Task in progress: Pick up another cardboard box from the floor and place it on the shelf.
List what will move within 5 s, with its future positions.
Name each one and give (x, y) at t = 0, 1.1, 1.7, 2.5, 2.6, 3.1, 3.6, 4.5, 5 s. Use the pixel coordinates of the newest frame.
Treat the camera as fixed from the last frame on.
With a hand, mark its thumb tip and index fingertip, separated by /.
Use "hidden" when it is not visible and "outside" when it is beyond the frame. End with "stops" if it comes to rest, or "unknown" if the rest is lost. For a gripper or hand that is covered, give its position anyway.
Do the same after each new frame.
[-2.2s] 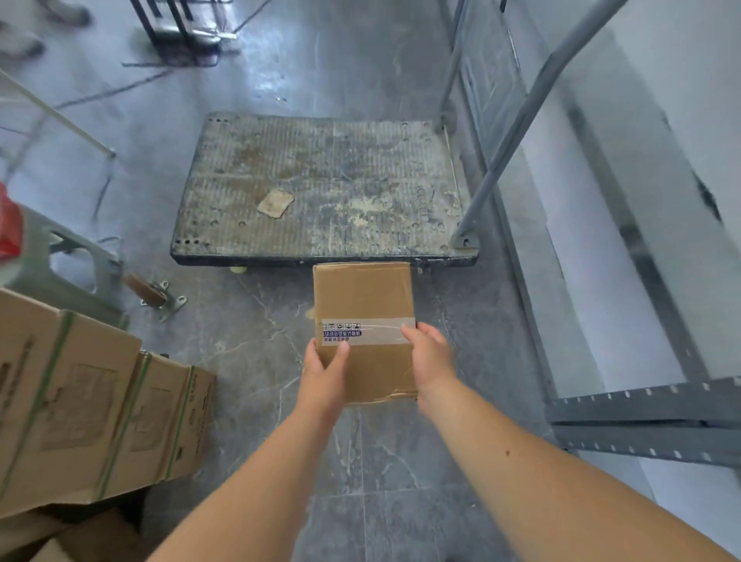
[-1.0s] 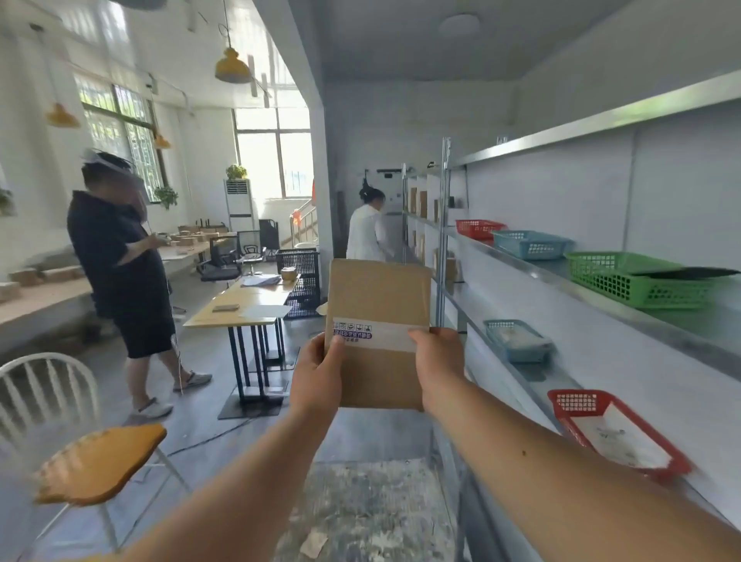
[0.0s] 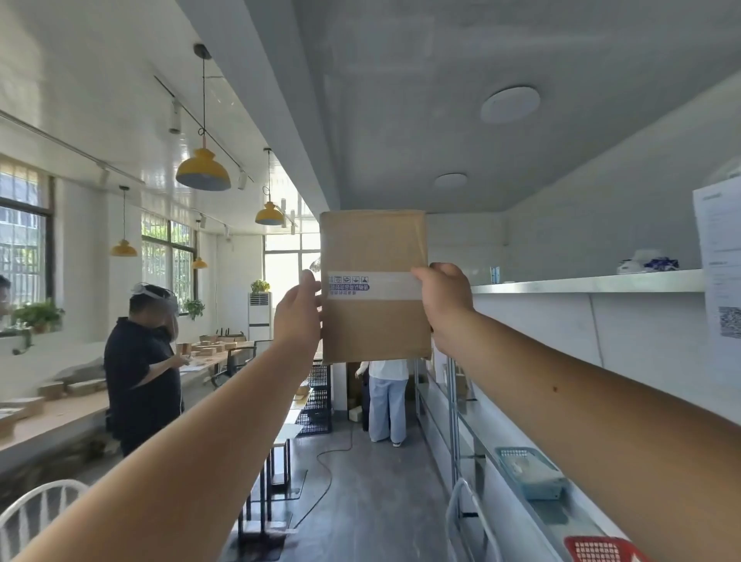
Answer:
small brown cardboard box with handwritten note: (375, 286) (368, 310) (367, 302) (357, 322) (358, 324) (365, 326) (371, 324) (369, 334) (370, 347)
left hand: (303, 272)/(329, 286) (296, 272)/(324, 296) (295, 287)/(323, 309) (292, 292)/(308, 310) (288, 287)/(303, 306) (300, 296)/(323, 309) (296, 296)/(323, 310) (329, 295)/(297, 274) (325, 306)/(305, 306)
right hand: (410, 267)/(414, 275) (426, 275)/(405, 297) (433, 276)/(410, 293) (432, 276)/(409, 295) (431, 276)/(409, 296) (416, 288)/(404, 304) (412, 299)/(409, 308) (403, 317)/(405, 310) (402, 320)/(401, 317)

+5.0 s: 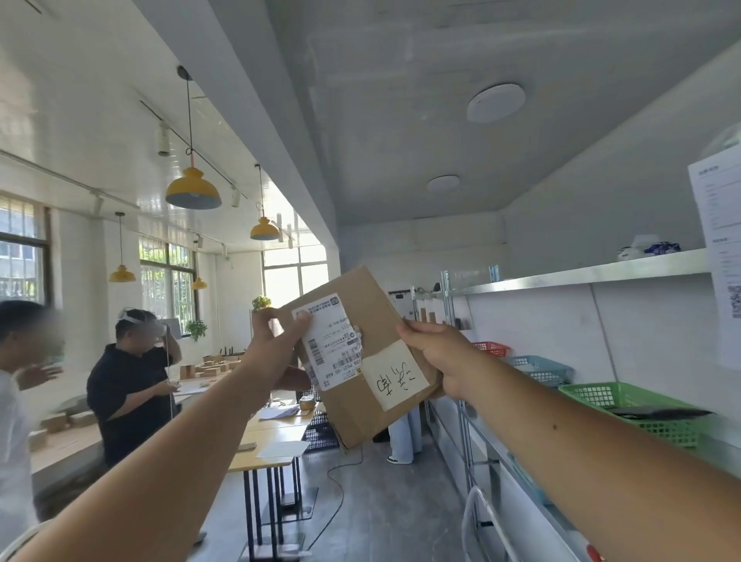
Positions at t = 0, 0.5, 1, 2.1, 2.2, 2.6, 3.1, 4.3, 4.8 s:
small brown cardboard box with handwritten note: (360, 355) (350, 344) (353, 335) (360, 322) (364, 317) (381, 315) (383, 310) (349, 321) (347, 331)
left hand: (309, 314)/(289, 316) (318, 328)/(283, 335) (302, 334)/(289, 356) (300, 385)/(302, 358) (302, 380)/(294, 345) (350, 369)/(300, 286) (310, 363)/(309, 326) (281, 309)/(302, 315) (276, 317)/(318, 328)
right hand: (392, 323)/(392, 321) (397, 300)/(441, 315) (399, 299)/(402, 323) (408, 313)/(414, 307) (409, 312)/(416, 304) (425, 307)/(436, 302) (428, 302)/(400, 309) (409, 293)/(371, 307) (405, 298)/(371, 314)

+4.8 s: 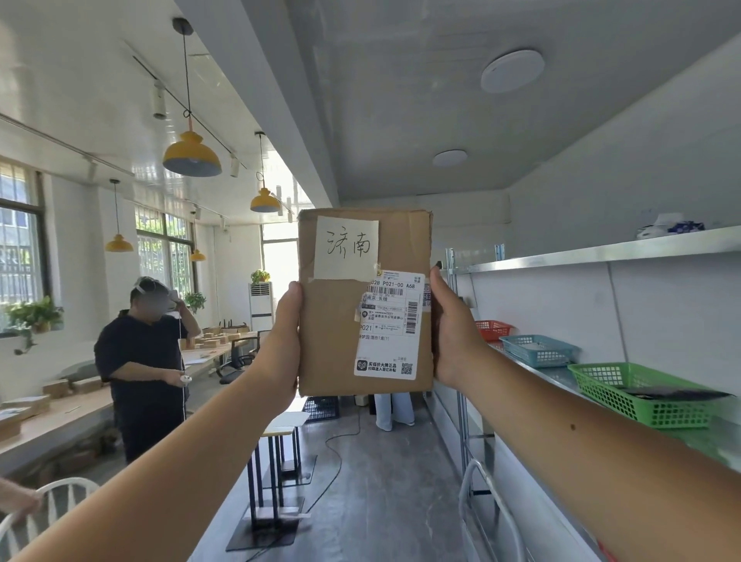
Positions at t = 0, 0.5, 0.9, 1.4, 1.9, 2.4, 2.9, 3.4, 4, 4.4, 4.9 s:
small brown cardboard box with handwritten note: (366, 302) (361, 313) (380, 334) (489, 351) outside hidden hidden hidden hidden hidden hidden
left hand: (291, 286)/(335, 299) (285, 300)/(335, 313) (311, 321)/(360, 336) (399, 327)/(454, 352) outside unknown
right hand: (430, 268)/(390, 286) (420, 278)/(387, 294) (445, 298)/(415, 317) (585, 310)/(538, 335) outside unknown

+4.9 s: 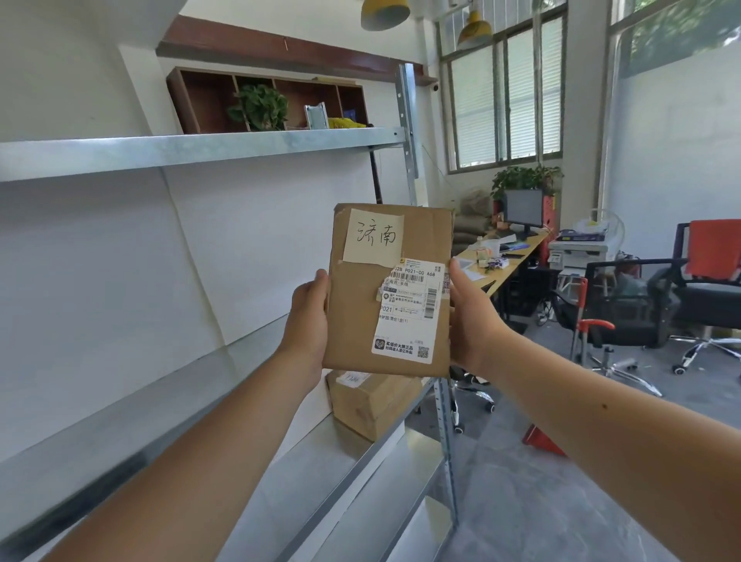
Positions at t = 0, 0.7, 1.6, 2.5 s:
small brown cardboard box with handwritten note: (388, 290) (369, 261) (375, 273) (356, 271)
left hand: (319, 269)/(340, 284) (326, 232)/(330, 256) (347, 235)/(349, 244) (375, 259)/(344, 253)
right hand: (447, 256)/(411, 286) (411, 244)/(395, 270) (376, 289)/(399, 284) (373, 261)/(376, 259)

